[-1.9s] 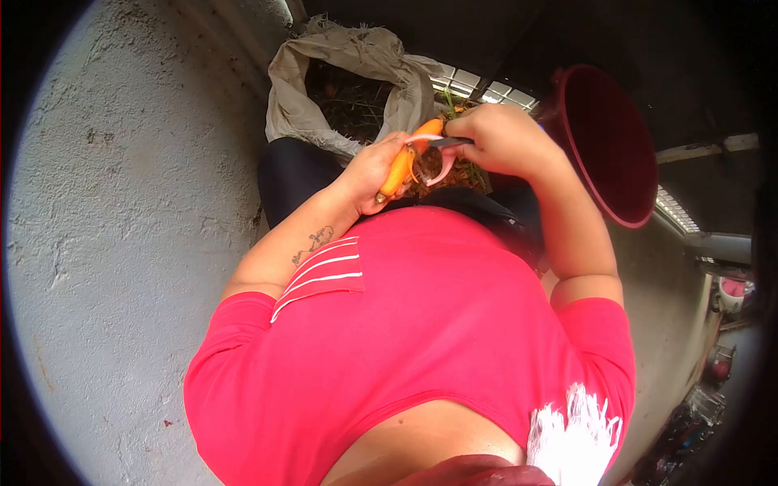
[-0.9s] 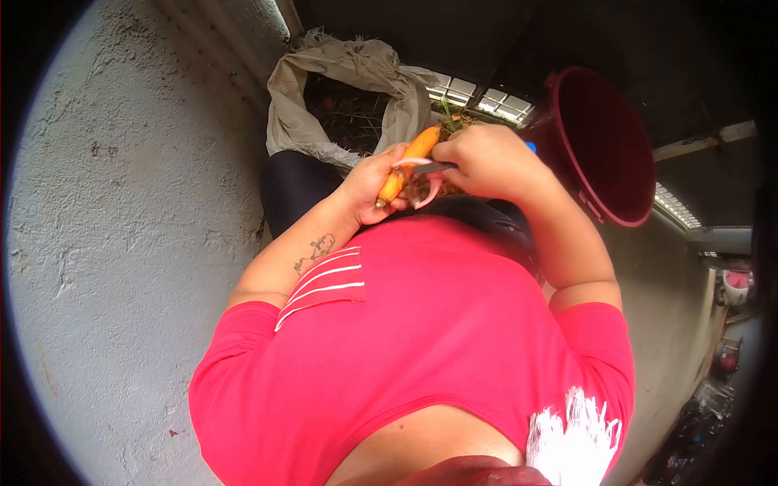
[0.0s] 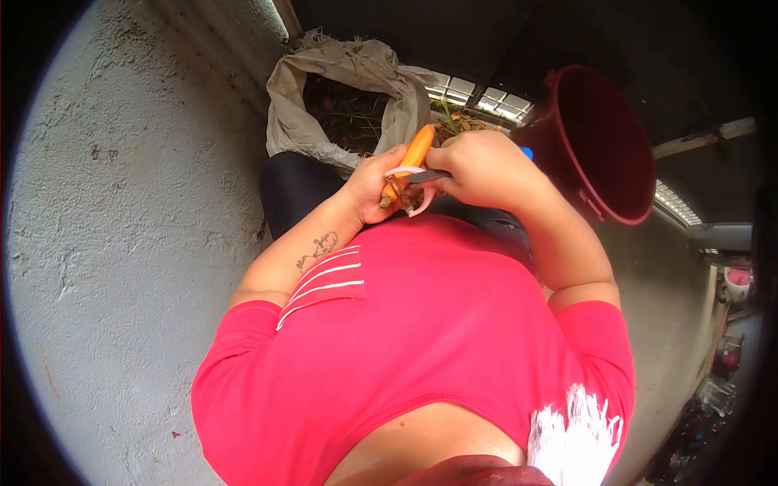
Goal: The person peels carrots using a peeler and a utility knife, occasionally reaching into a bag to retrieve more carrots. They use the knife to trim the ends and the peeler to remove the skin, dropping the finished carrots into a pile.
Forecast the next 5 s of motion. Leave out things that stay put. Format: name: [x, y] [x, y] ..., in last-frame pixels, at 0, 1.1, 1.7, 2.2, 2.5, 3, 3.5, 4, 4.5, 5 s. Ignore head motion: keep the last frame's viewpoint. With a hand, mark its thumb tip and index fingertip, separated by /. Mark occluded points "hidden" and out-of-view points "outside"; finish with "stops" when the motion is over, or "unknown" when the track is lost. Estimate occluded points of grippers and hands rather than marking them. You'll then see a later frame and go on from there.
orange carrot: [411, 162] [411, 165] [405, 170] [407, 168] [407, 178] [414, 156] [398, 137] [407, 137] [420, 136] [378, 117]
pink Y-shaped peeler: [428, 185] [428, 187] [496, 102] [429, 178] [455, 151] [439, 137] [395, 116] [399, 117] [432, 111] [403, 94]
blue-handled knife: [440, 175] [440, 179] [512, 97] [443, 166] [472, 139] hidden hidden hidden [462, 148] [475, 173]
left hand: [403, 144]/[424, 154] [398, 140]/[435, 157] [396, 148]/[422, 160] [402, 150]/[419, 161] [403, 158]/[428, 161] [405, 141]/[429, 150] [408, 150]/[395, 129] [403, 149]/[399, 124] [431, 150]/[426, 119] [366, 109]/[373, 98]
right hand: [439, 179]/[449, 171] [436, 185]/[445, 175] [502, 103]/[502, 101] [435, 176]/[445, 165] [467, 148]/[470, 140] [450, 151]/[456, 150] [444, 145]/[444, 120] [438, 148]/[430, 121] [439, 147]/[458, 105] [475, 123]/[465, 107]

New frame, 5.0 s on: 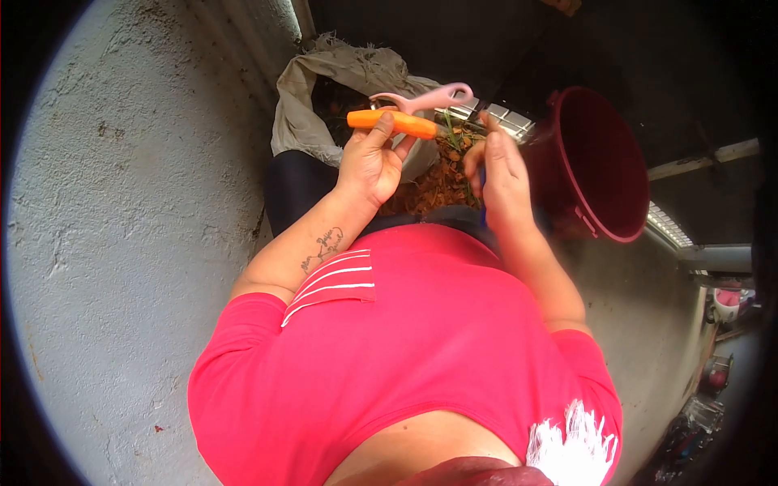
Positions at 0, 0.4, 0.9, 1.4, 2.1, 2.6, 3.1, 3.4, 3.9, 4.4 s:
orange carrot: [394, 123] [401, 134] [407, 142] [425, 147] hidden hidden hidden hidden hidden hidden
tapered orange carrot: hidden hidden hidden hidden hidden hidden hidden [391, 82] [444, 143] [435, 123]
pink Y-shaped peeler: [419, 102] [420, 97] [440, 107] [457, 114] [464, 151] [494, 138] [503, 134] [490, 131] [473, 150] [509, 154]
blue-handled knife: [483, 182] [455, 182] [461, 182] [467, 191] [479, 163] [508, 152] [515, 147] [504, 148] [476, 189] [521, 183]
left hand: [384, 113]/[390, 104] [409, 146]/[393, 120] [422, 161]/[410, 127] [438, 167]/[427, 120] [437, 144]/[457, 129] [390, 109]/[390, 104] [388, 107]/[377, 97] [379, 71]/[375, 77] [433, 126]/[455, 135] [417, 107]/[442, 128]
right hand: [487, 135]/[477, 120] [467, 134]/[450, 171] [473, 140]/[451, 160] [480, 126]/[456, 144] [471, 163]/[479, 130] [498, 152]/[505, 122] [507, 146]/[512, 114] [490, 141]/[484, 132] [473, 155]/[460, 154] [509, 167]/[500, 140]

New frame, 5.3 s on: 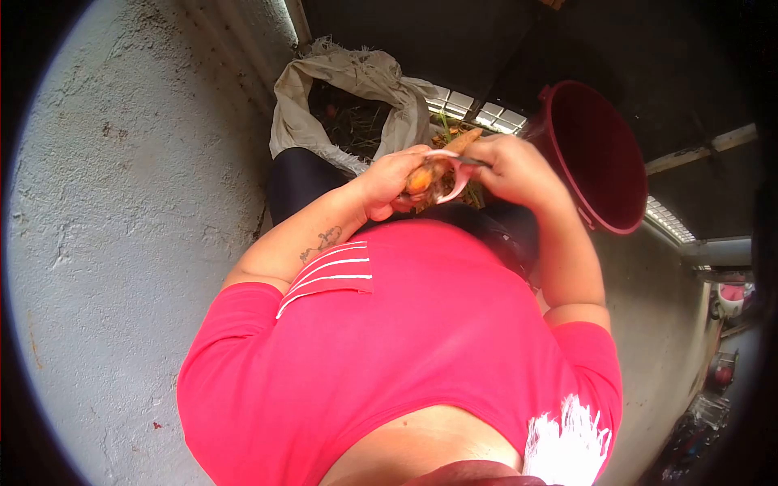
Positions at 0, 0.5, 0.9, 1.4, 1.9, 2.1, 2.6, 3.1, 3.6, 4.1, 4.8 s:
tapered orange carrot: [440, 159] [412, 137] [424, 149] [422, 142] [424, 153] [420, 147] [426, 143] [411, 136] [428, 149] [415, 138] [413, 138]
pink Y-shaped peeler: [461, 170] [480, 146] [441, 171] [492, 123] [452, 161] [499, 115] [435, 172] [494, 116] [445, 168] [473, 135] [501, 110]
blue-handled knife: [479, 163] [497, 143] [456, 161] [507, 118] [464, 154] [510, 112] [450, 163] [505, 111] [461, 158] [488, 130] [515, 109]
left hand: [426, 147]/[436, 166] [395, 126]/[423, 148] [407, 142]/[420, 169] [403, 134]/[433, 156] [406, 152]/[419, 167] [397, 137]/[424, 164] [404, 139]/[423, 166] [388, 123]/[419, 159] [403, 145]/[424, 163] [394, 128]/[421, 154] [392, 128]/[415, 154]
right hand: [472, 169]/[468, 164] [495, 148]/[489, 146] [455, 164]/[457, 160] [501, 123]/[502, 124] [468, 157]/[462, 150] [512, 114]/[510, 111] [452, 165]/[454, 159] [504, 120]/[502, 118] [460, 160]/[458, 154] [487, 137]/[484, 133] [511, 115]/[514, 115]

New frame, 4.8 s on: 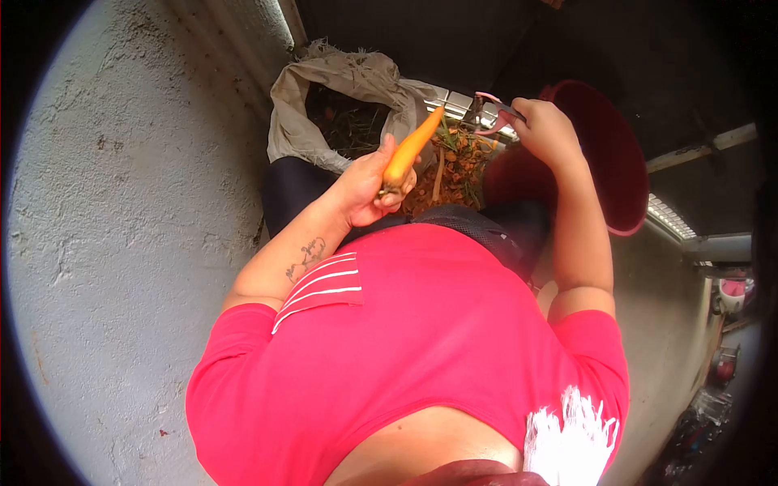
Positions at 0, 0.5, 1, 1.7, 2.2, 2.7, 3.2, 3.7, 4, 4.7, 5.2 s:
tapered orange carrot: [412, 147] [425, 159] [415, 148] [413, 150] [427, 155] [418, 157] [395, 119] [385, 119] [386, 121] [392, 122] [419, 188]
pink Y-shaped peeler: [502, 115] [443, 175] [455, 158] [481, 124] [438, 179] [467, 124] [494, 155] [484, 177] [480, 185] [483, 193] [508, 179]
blue-handled knife: [517, 114] [459, 165] [469, 150] [495, 120] [456, 167] [491, 118] [481, 198] [473, 204] [489, 197] [493, 195] [501, 196]
left hand: [391, 137]/[415, 164] [402, 150]/[416, 186] [397, 137]/[422, 163] [394, 141]/[413, 160] [406, 154]/[422, 168] [406, 143]/[428, 161] [369, 120]/[413, 129] [356, 121]/[405, 129] [356, 124]/[408, 129] [358, 128]/[409, 131] [427, 227]/[435, 177]
right hand: [512, 121]/[515, 120] [458, 169]/[459, 163] [470, 155]/[469, 151] [495, 126]/[497, 124] [449, 175]/[454, 163] [472, 118]/[470, 139] [501, 182]/[470, 176] [447, 214]/[454, 193] [443, 219]/[452, 201] [444, 213]/[454, 200] [455, 190]/[470, 168]

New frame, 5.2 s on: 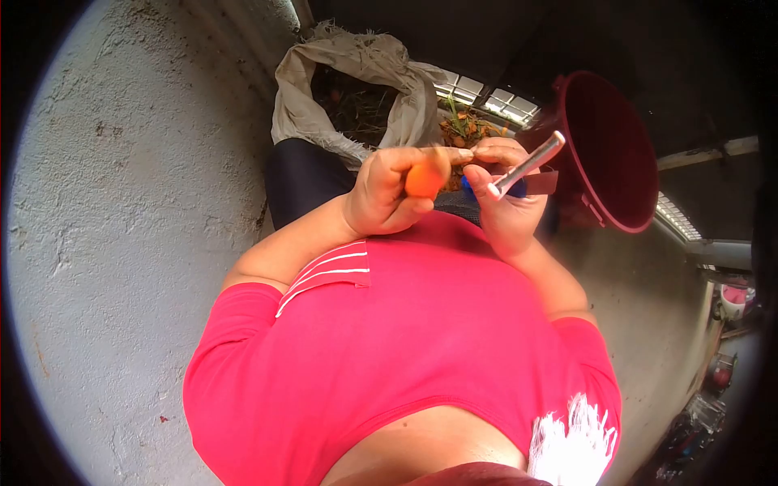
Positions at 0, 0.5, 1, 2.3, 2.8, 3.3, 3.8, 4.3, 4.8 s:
tapered orange carrot: [428, 174] [451, 239] [445, 237] [430, 217] [433, 217] [452, 249] [441, 245] [432, 227] [433, 219]
pink Y-shaped peeler: [523, 169] [531, 207] [532, 212] [537, 211] [539, 213] [521, 229] [527, 231] [532, 232] [536, 235]
blue-handled knife: [514, 186] [555, 218] [558, 222] [468, 173] [470, 172] [488, 164] stops
left hand: [436, 216]/[445, 162] [450, 227]/[451, 190] [447, 218]/[452, 195] [427, 249]/[446, 192] [440, 243]/[445, 197] [443, 221]/[451, 204] [444, 244]/[448, 205] [431, 255]/[447, 198] [424, 261]/[455, 201]
right hand: [467, 178]/[482, 155] [467, 183]/[489, 176] [466, 186]/[486, 179] [466, 193]/[489, 188] [470, 196]/[492, 186] [469, 194]/[487, 185] [471, 195]/[490, 191] [476, 193]/[491, 189] [481, 200]/[500, 195]

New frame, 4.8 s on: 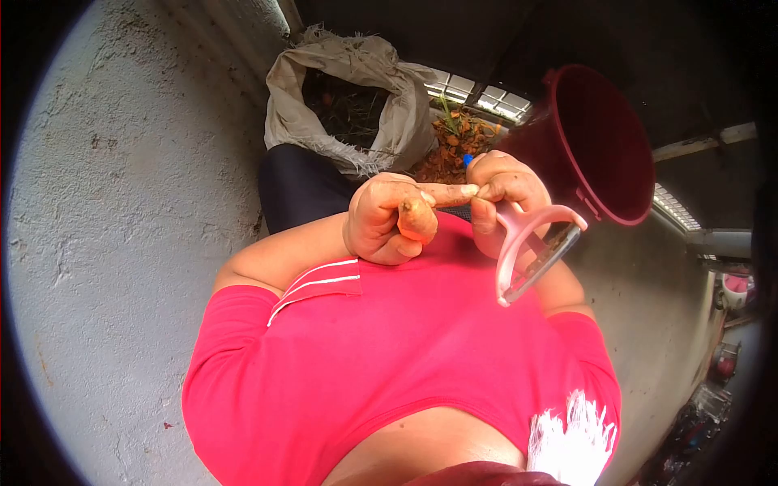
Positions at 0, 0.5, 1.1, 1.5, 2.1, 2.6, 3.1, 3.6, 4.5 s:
tapered orange carrot: [417, 220] [439, 251] [450, 248] [451, 248] [435, 223] [440, 193] [433, 171] [429, 166] [422, 159]
pink Y-shaped peeler: [523, 232] [511, 223] [523, 178] [525, 191] [518, 223] [504, 227] [509, 232] [513, 234] [549, 126]
blue-handled knife: [469, 160] [539, 242] [499, 186] [507, 196] [478, 165] [526, 245] [492, 155] [489, 155] [544, 158]
left hand: [410, 262]/[438, 201] [435, 236]/[429, 200] [430, 202]/[428, 201] [436, 231]/[436, 201] [429, 245]/[437, 198] [420, 237]/[426, 184] [404, 228]/[439, 174] [399, 223]/[433, 173] [407, 212]/[427, 168]
right hand: [465, 199]/[485, 193] [455, 188]/[474, 176] [462, 192]/[474, 171] [462, 191]/[476, 178] [467, 191]/[483, 187] [466, 192]/[482, 186] [466, 199]/[481, 188] [465, 207]/[482, 192] [519, 137]/[523, 134]

